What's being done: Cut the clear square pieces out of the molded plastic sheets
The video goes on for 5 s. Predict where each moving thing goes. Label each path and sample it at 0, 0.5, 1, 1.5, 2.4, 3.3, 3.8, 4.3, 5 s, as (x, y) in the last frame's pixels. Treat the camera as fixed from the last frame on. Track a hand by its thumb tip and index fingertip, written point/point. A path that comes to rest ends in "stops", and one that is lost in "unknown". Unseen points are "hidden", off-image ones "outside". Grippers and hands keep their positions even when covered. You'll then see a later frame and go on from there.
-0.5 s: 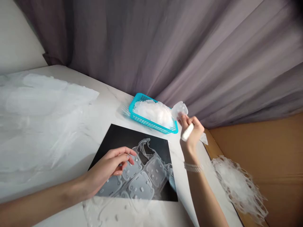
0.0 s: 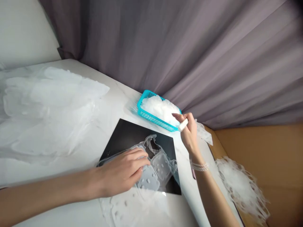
white-handled craft knife: (183, 125) (184, 166) (184, 155) (184, 154) (182, 167) (179, 187) (167, 194) (219, 156) (179, 168)
molded clear plastic sheet: (140, 177) (136, 177) (137, 166) (134, 159) (133, 159) (134, 160) (134, 157) (133, 160) (137, 161)
clear square plastic piece: (161, 166) (161, 166) (161, 166) (161, 166) (161, 166) (161, 166) (161, 166) (185, 149) (149, 180)
left hand: (141, 168)/(152, 170) (150, 141)/(158, 134) (155, 128)/(157, 124) (155, 206)/(160, 177) (155, 195)/(155, 168) (155, 182)/(152, 165) (153, 177)/(150, 163) (152, 176)/(154, 162) (160, 173)/(159, 167)
right hand: (179, 118)/(180, 122) (176, 163)/(184, 164) (182, 149)/(188, 154) (169, 153)/(162, 156) (160, 160)/(158, 160) (160, 168)/(156, 164) (157, 168)/(150, 160) (202, 147)/(196, 148) (168, 154)/(174, 163)

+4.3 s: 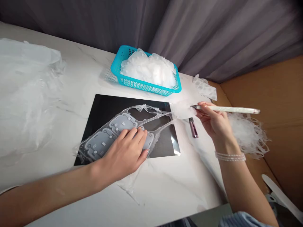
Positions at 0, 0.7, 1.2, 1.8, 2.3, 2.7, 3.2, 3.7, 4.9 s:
white-handled craft knife: (225, 109) (174, 133) (175, 130) (189, 141) (172, 158) (201, 139) (202, 129) (168, 90) (151, 116)
molded clear plastic sheet: (123, 136) (125, 136) (132, 141) (133, 144) (133, 144) (133, 144) (133, 144) (127, 142) (132, 134)
clear square plastic piece: (184, 110) (144, 149) (133, 132) (135, 134) (135, 134) (147, 123) (150, 112) hidden hidden
left hand: (146, 146)/(147, 132) (153, 142)/(152, 136) (139, 121)/(137, 113) (134, 119)/(142, 117) (129, 113)/(138, 112) (138, 121)/(142, 124) (134, 117)/(139, 120) (122, 114)/(125, 104) (120, 140)/(129, 129)
right hand: (203, 104)/(197, 107) (158, 121)/(168, 129) (164, 117)/(176, 123) (146, 128)/(165, 128) (150, 136)/(166, 146) (156, 123)/(177, 129) (162, 111)/(181, 119) (167, 80)/(162, 74) (129, 117)/(125, 118)

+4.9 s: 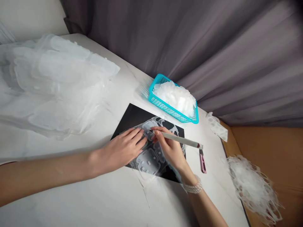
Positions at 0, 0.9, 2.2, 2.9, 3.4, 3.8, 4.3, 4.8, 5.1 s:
white-handled craft knife: (176, 138) (171, 150) (197, 133) (216, 150) (179, 149) (183, 155) (187, 141) (193, 157) (177, 159)
molded clear plastic sheet: (149, 146) (148, 145) (151, 143) (149, 145) (150, 147) (152, 149) (156, 147) (158, 148) (156, 147)
clear square plastic piece: (151, 128) (151, 128) (162, 125) (163, 146) (165, 149) (159, 151) (152, 138) (153, 145) (153, 151)
left hand: (140, 149)/(148, 141) (140, 147)/(145, 138) (138, 148)/(145, 135) (156, 138)/(160, 140) (154, 140)/(154, 137) (162, 142)/(154, 150) (156, 130)/(157, 131) (166, 142)/(161, 141) (167, 150)/(161, 152)
right hand: (157, 132)/(151, 131) (151, 139)/(146, 141) (179, 125)/(175, 121) (180, 137)/(169, 135) (159, 136)/(170, 138) (162, 132)/(173, 140) (171, 125)/(182, 134) (165, 134)/(182, 141) (161, 140)/(171, 148)

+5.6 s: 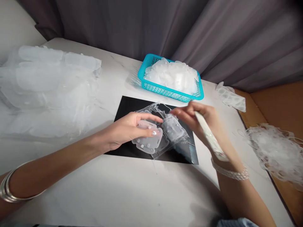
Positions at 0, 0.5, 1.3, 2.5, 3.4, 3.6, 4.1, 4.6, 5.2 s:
white-handled craft knife: (208, 134) (191, 137) (209, 135) (193, 140) (193, 147) (188, 151) (183, 153) (183, 170) (169, 179)
molded clear plastic sheet: (159, 131) (156, 131) (156, 131) (157, 130) (146, 130) stops
clear square plastic piece: (148, 137) (148, 127) (159, 117) hidden hidden hidden hidden hidden hidden
left hand: (159, 132)/(162, 122) (148, 121)/(154, 114) (151, 117)/(150, 126) (147, 126)/(151, 122) (152, 161)/(155, 142) (151, 162)/(156, 143) (149, 161)/(155, 143) (148, 162)/(152, 146) (150, 158)/(151, 141)
right hand: (175, 111)/(193, 118) (169, 122)/(183, 126) (169, 118)/(188, 126) (181, 128)/(193, 131) (167, 138)/(162, 135) (162, 142)/(157, 141) (159, 142)/(154, 141) (161, 146)/(154, 145) (158, 149)/(150, 140)

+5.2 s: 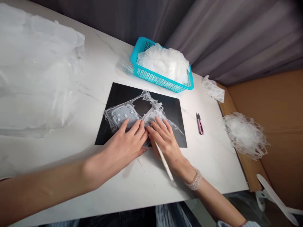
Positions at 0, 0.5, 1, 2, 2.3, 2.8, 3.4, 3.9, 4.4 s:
white-handled craft knife: (164, 161) (209, 114) (235, 144) (182, 130) (188, 135) (205, 146) (184, 148) (183, 73) (174, 118)
molded clear plastic sheet: (137, 117) (140, 119) (139, 117) (146, 121) (148, 121) (144, 121) (144, 121) (144, 121) (141, 123)
clear square plastic piece: (154, 118) (172, 117) (170, 132) (139, 114) (143, 120) (148, 124) (149, 117) hidden hidden
left hand: (145, 145)/(145, 129) (144, 145)/(149, 127) (161, 118)/(166, 132) (145, 105)/(146, 109) (146, 110)/(151, 110) (147, 112)/(155, 112) (137, 102)/(146, 109) (130, 97)/(133, 90) (130, 104)/(132, 95)
right hand: (152, 136)/(144, 128) (193, 110)/(187, 108) (198, 130)/(184, 126) (172, 114)/(182, 120) (174, 111)/(186, 122) (164, 120)/(182, 130) (166, 122)/(180, 137) (189, 60)/(189, 62) (165, 112)/(174, 113)

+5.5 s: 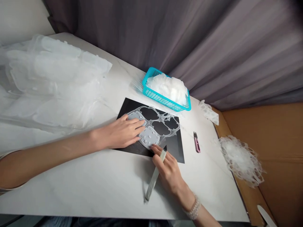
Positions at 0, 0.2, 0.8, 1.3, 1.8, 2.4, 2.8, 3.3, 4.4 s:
white-handled craft knife: (156, 174) (167, 169) (173, 126) (187, 156) (182, 158) (179, 167) (166, 178) (195, 144) (221, 170)
molded clear plastic sheet: (149, 128) (148, 130) (158, 131) (157, 132) (156, 132) (157, 132) (158, 131) (160, 131) (163, 134)
clear square plastic piece: (149, 136) (149, 136) (149, 136) (149, 136) (149, 136) (149, 136) (149, 136) (168, 131) (173, 146)
left hand: (140, 137)/(148, 131) (141, 142)/(146, 137) (159, 162)/(161, 150) (152, 156)/(155, 144) (150, 155)/(154, 145) (150, 156)/(153, 146) (150, 155)/(152, 145) (149, 157)/(155, 142) (169, 145)/(169, 148)
right hand: (159, 157)/(151, 164) (167, 155)/(165, 162) (170, 120)/(177, 124) (165, 145)/(159, 140) (161, 144)/(155, 142) (161, 148)/(154, 143) (157, 151)/(151, 143) (179, 135)/(174, 131) (207, 151)/(184, 141)

